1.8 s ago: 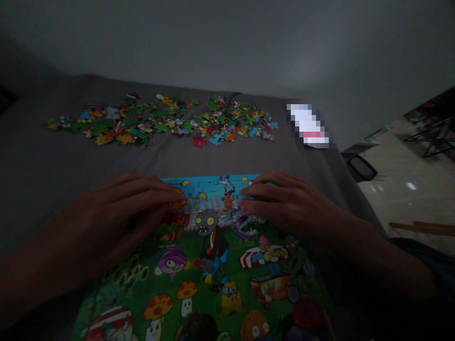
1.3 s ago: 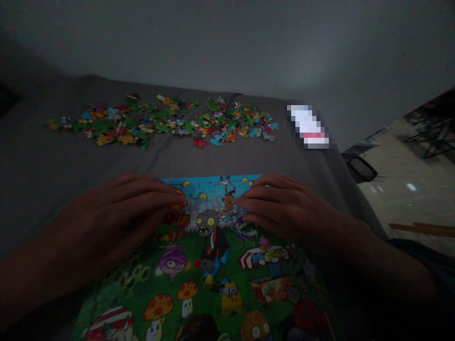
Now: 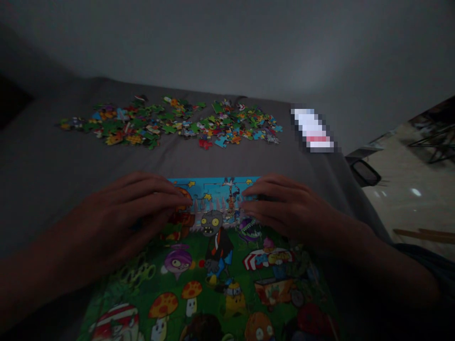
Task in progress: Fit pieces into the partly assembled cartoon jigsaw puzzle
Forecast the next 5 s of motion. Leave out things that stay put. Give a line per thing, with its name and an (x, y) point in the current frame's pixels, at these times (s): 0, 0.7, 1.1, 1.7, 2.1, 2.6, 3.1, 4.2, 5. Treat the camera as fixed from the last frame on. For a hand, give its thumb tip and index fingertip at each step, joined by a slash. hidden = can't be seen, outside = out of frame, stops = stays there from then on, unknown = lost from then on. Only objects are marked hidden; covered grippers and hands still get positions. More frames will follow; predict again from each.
left hand: (170, 212)/(192, 206) (174, 217)/(196, 213) (175, 218)/(196, 213) (174, 218)/(197, 214) (173, 220)/(196, 217) stops
right hand: (252, 213)/(243, 210) (253, 217)/(238, 207) (252, 216)/(243, 210) (256, 216)/(247, 212) (255, 220)/(243, 214) (255, 225)/(237, 213) (252, 225)/(239, 213) (251, 233)/(238, 217) (246, 235)/(239, 225)

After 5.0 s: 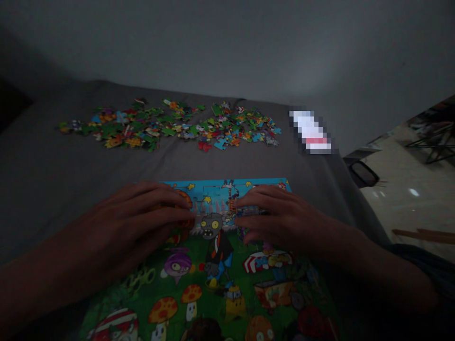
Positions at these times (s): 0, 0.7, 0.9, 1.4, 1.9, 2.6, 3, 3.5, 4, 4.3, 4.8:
gray puzzle piece: (271, 141) (271, 141) (271, 141) (271, 141) (271, 141) (271, 141) (271, 141) (271, 141) (270, 141) (262, 165) (268, 214)
left hand: (174, 226)/(196, 218) (173, 223)/(195, 221) (175, 226)/(197, 221) (205, 253)/(228, 215) (207, 249)/(228, 216) (202, 241)/(226, 213) (201, 240)/(227, 213) (191, 235)/(215, 205) (166, 215)/(188, 188) (168, 213)/(190, 196) (171, 211)/(192, 201)
right hand: (246, 237)/(239, 228) (250, 234)/(243, 226) (253, 235)/(243, 229) (255, 236)/(239, 225) (253, 239)/(239, 224) (264, 220)/(252, 202) (268, 213)/(254, 200) (295, 172)/(280, 166) (272, 148)/(268, 131) (268, 173)/(261, 160) (276, 229)/(271, 229)

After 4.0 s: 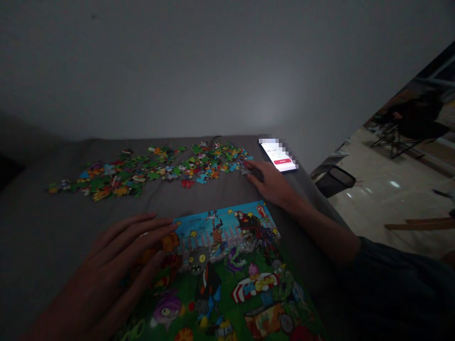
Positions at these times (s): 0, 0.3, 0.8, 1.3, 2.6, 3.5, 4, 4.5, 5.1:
gray puzzle piece: (247, 170) (241, 194) (248, 240) (245, 243) (245, 247) hidden hidden hidden hidden
red puzzle piece: (188, 183) (188, 183) (188, 183) (188, 183) (188, 183) (188, 183) (188, 188) (206, 222) (231, 237)
left hand: (156, 259)/(175, 229) (158, 257)/(177, 236) (160, 255)/(179, 241) (158, 258)/(180, 245) (159, 266)/(182, 252) (157, 254)/(177, 247) (139, 228)/(156, 212) (129, 221)/(144, 208) (148, 247)/(166, 229)
right hand: (249, 175)/(243, 162) (246, 199)/(240, 189) (255, 254)/(253, 253) (252, 259)/(247, 255) (253, 267)/(245, 259) (233, 222)/(226, 217) (186, 194)/(182, 187) (210, 231)/(197, 212) (235, 241)/(221, 222)

